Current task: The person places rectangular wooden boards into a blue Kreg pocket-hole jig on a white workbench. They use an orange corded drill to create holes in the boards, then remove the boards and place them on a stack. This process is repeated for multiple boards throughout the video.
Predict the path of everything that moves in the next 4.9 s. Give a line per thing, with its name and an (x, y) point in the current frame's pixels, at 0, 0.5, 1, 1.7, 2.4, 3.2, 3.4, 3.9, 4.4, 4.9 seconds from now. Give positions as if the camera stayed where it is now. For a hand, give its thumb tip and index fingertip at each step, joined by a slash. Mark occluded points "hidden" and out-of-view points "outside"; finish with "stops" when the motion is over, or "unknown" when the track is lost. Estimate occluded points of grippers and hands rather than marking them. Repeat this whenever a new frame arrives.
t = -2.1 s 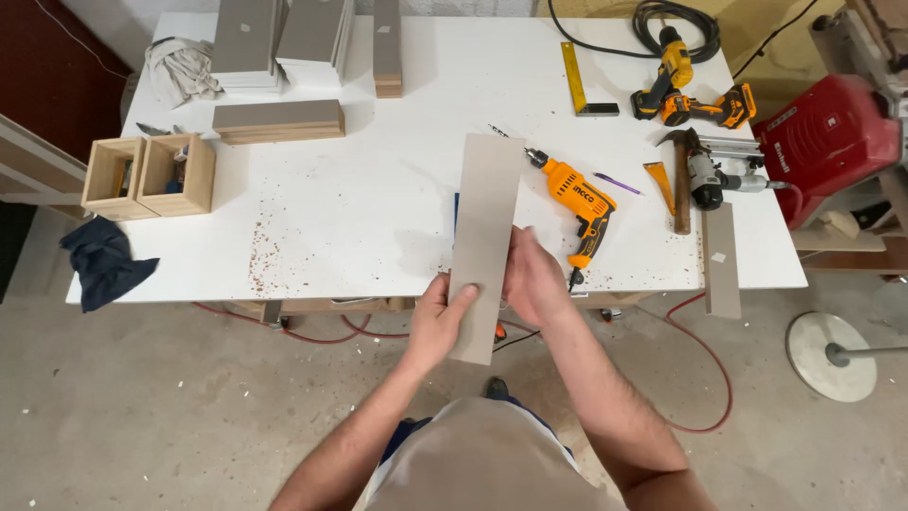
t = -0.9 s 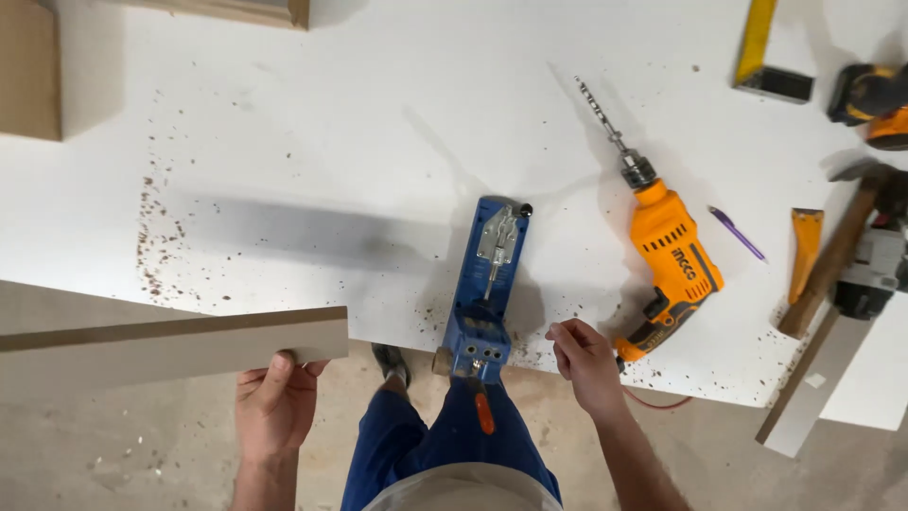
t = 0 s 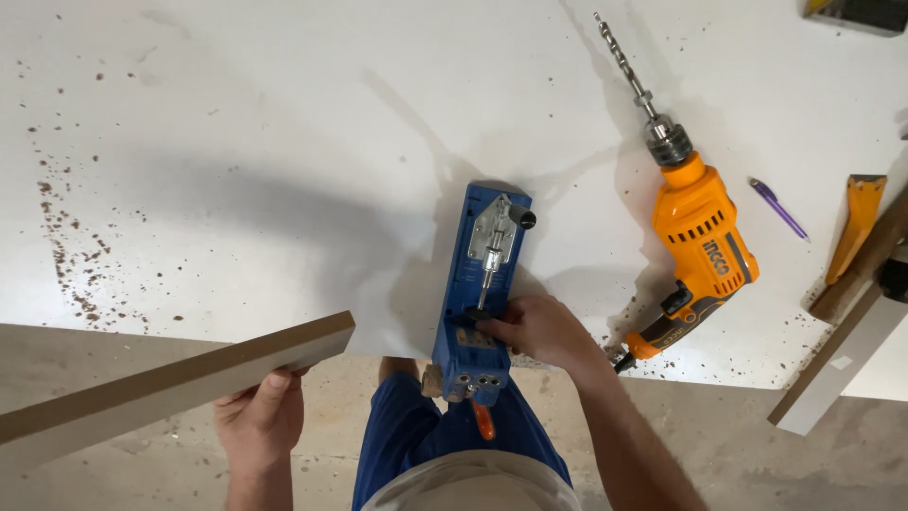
grey rectangular wooden board: (173, 386) (104, 471) (235, 368) (195, 384) (249, 399) (481, 315) (494, 318) (493, 329) stops
left hand: (281, 375)/(256, 349) (245, 431)/(193, 395) (366, 403)/(364, 366) (349, 340)/(334, 311) (375, 359)/(394, 319) (440, 339)/(464, 308) (445, 339)/(465, 307) (456, 401)/(464, 333) (462, 391)/(463, 327) (460, 391)/(462, 330)
right hand: (478, 323)/(500, 342) (435, 300)/(436, 309) (461, 371)/(431, 347) (531, 326)/(525, 317) (524, 337)/(509, 341) (521, 348)/(510, 337) (516, 339)/(507, 320) (496, 379)/(494, 331) (483, 387)/(494, 334) (505, 395)/(506, 343)

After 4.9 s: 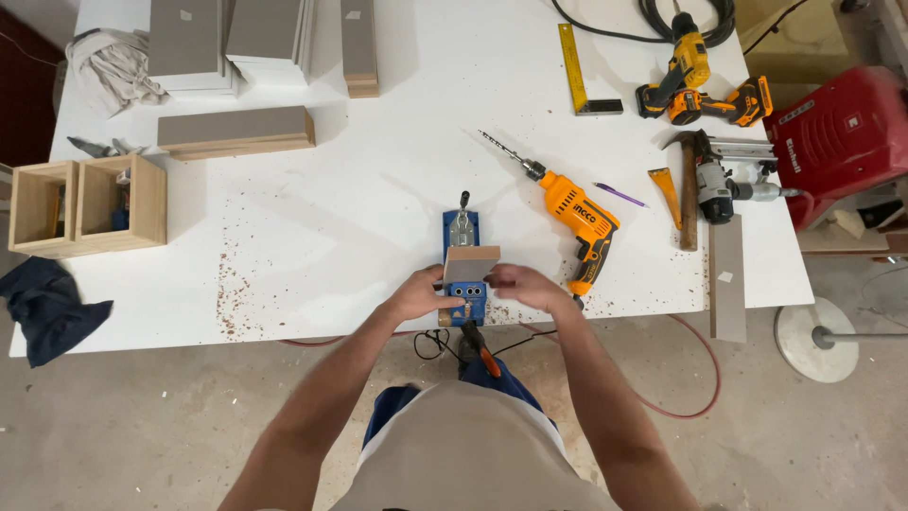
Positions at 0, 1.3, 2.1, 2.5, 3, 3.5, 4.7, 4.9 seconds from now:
grey rectangular wooden board: (471, 263) (469, 266) (471, 268) (471, 271) (470, 272) (470, 271) (461, 277) (459, 280)
left hand: (463, 301)/(457, 274) (461, 302)/(460, 270) (462, 302)/(459, 272) (463, 302)/(463, 271) (461, 302)/(463, 268) (462, 302)/(463, 267) (464, 316)/(454, 273) (468, 327)/(454, 283)
right hand: (489, 293)/(485, 273) (452, 197)/(451, 201) (444, 201)/(450, 219) (440, 226)/(447, 231) (449, 222)/(453, 229) (450, 222)/(453, 230) (576, 255)/(582, 255) (604, 249)/(588, 265)

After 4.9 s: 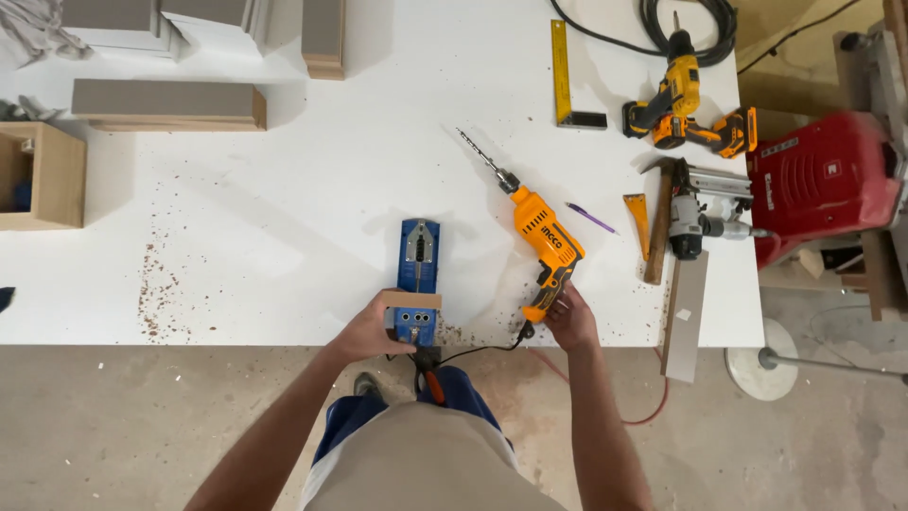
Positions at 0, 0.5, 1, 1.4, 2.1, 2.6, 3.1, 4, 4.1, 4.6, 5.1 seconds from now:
grey rectangular wooden board: (411, 299) (421, 287) (434, 288) (440, 287) (447, 289) (450, 291) (452, 290) (457, 297) (459, 298) (459, 300) (456, 291)
orange corded drill: (546, 231) (561, 250) outside (518, 489) (475, 431) (461, 423) (455, 416) (445, 405) (443, 398) (445, 390) (453, 412)
right hand: (568, 279)/(551, 289) (577, 292)/(549, 292) outside outside outside outside (473, 508)/(504, 501) (463, 483)/(490, 509) (465, 484)/(487, 506) (466, 462)/(488, 476) (474, 505)/(502, 505)

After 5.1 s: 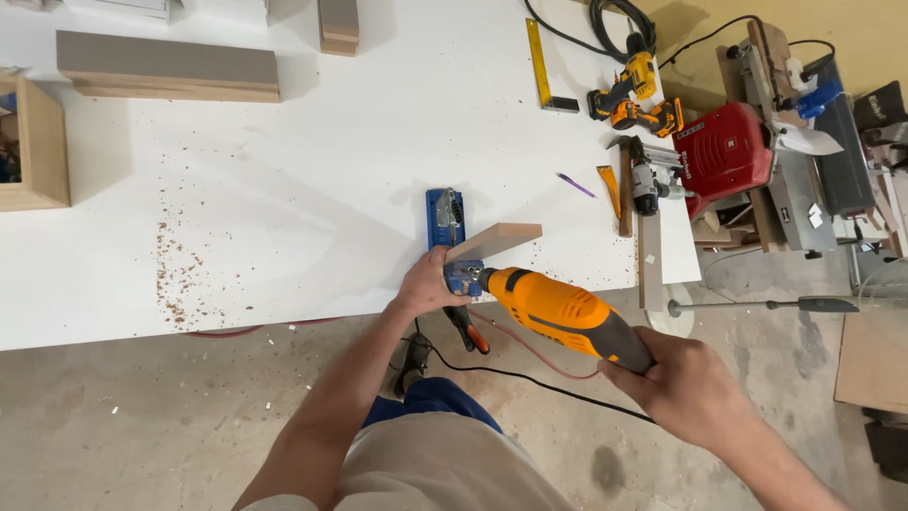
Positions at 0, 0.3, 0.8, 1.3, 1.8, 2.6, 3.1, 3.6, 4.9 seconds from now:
grey rectangular wooden board: (494, 240) (491, 239) (489, 239) (490, 240) (492, 243) (496, 265) (488, 243) (482, 241) (398, 273)
orange corded drill: (560, 312) (599, 331) (603, 326) (597, 316) (573, 308) (541, 305) (551, 304) (699, 354) (555, 195)
left hand: (471, 302)/(451, 252) (471, 300)/(451, 254) (470, 300)/(449, 253) (470, 301)/(450, 252) (471, 301)/(452, 254) (469, 302)/(451, 258) (471, 301)/(450, 253) (472, 297)/(449, 251) (367, 394)/(324, 409)
right hand: (611, 367)/(627, 365) (656, 400)/(673, 403) (655, 388)/(687, 404) (646, 374)/(674, 391) (621, 365)/(649, 376) (592, 360)/(595, 347) (599, 354)/(610, 347) (737, 416)/(743, 419) (569, 222)/(552, 229)

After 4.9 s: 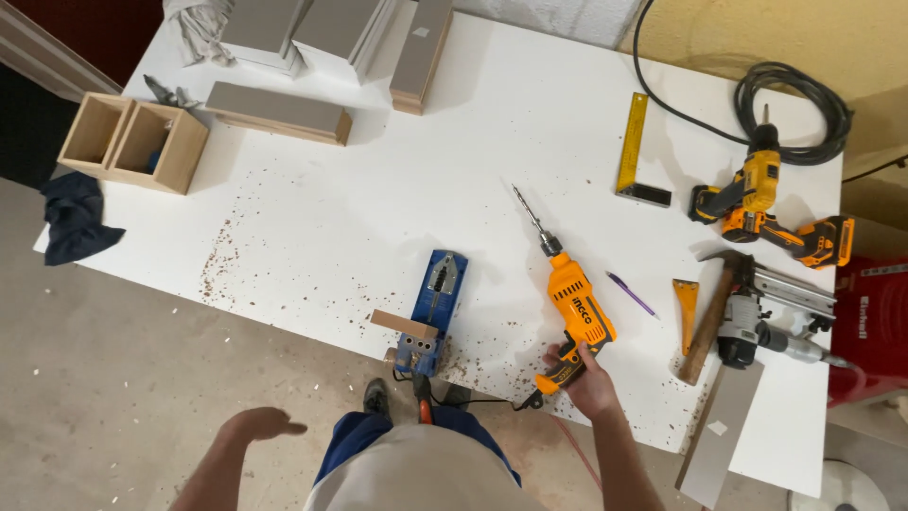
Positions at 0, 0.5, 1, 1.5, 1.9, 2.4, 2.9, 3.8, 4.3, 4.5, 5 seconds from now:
grey rectangular wooden board: (404, 326) (408, 321) (383, 285) (270, 322) (226, 330) (322, 364) (195, 345) (237, 338) (383, 339) (410, 330) (443, 310)
left hand: (311, 430)/(285, 423) (406, 341)/(407, 301) (369, 320)/(366, 303) (202, 366)/(212, 357) (147, 370)/(160, 377) (249, 409)/(247, 352) (226, 345)/(223, 315) (281, 337)/(275, 315) (371, 315)/(389, 302) (383, 323)/(400, 312) (401, 331)/(416, 310)
right hand: (585, 342)/(564, 343) (450, 297)/(445, 266) (431, 247)/(454, 225) (284, 319)/(265, 298) (145, 471)/(158, 399) (272, 390)/(278, 366) (492, 319)/(499, 338) (448, 335)/(446, 343) (460, 348)/(457, 352) (459, 354)/(456, 355) (441, 356)/(442, 336)

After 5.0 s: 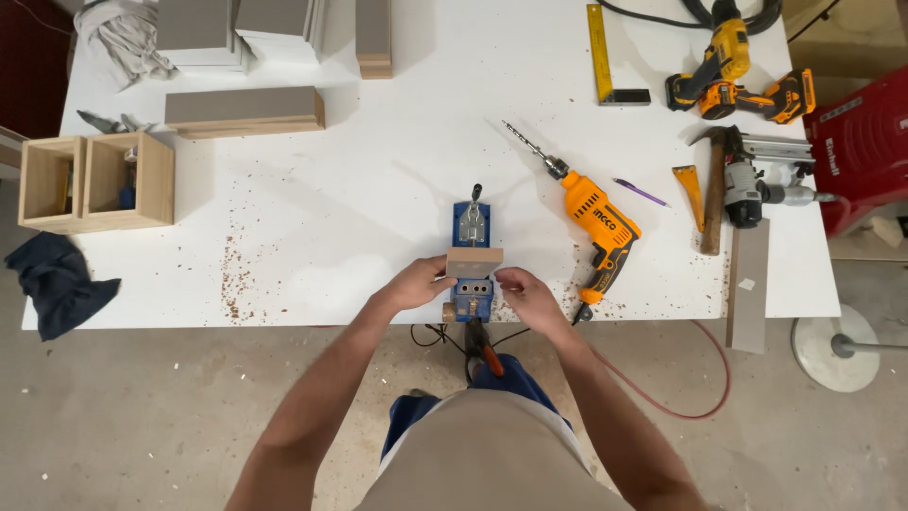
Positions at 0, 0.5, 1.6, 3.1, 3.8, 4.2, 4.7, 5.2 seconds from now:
grey rectangular wooden board: (474, 261) (474, 255) (475, 263) (456, 282) (480, 257) (485, 260) (496, 260) (498, 261)
orange corded drill: (600, 214) (600, 214) (600, 214) (603, 211) (667, 431) (622, 480) (537, 402) (510, 378)
left hand: (457, 279)/(463, 257) (466, 301)/(461, 263) (468, 303)/(463, 271) (472, 306)/(469, 273) (466, 280)/(470, 261) (470, 328)/(463, 259) stops
right hand: (504, 291)/(496, 273) (481, 294)/(482, 268) (484, 208)/(499, 192) (605, 239)/(588, 238) (668, 494)/(687, 481) outside (585, 487)/(617, 461) (560, 454)/(588, 419)

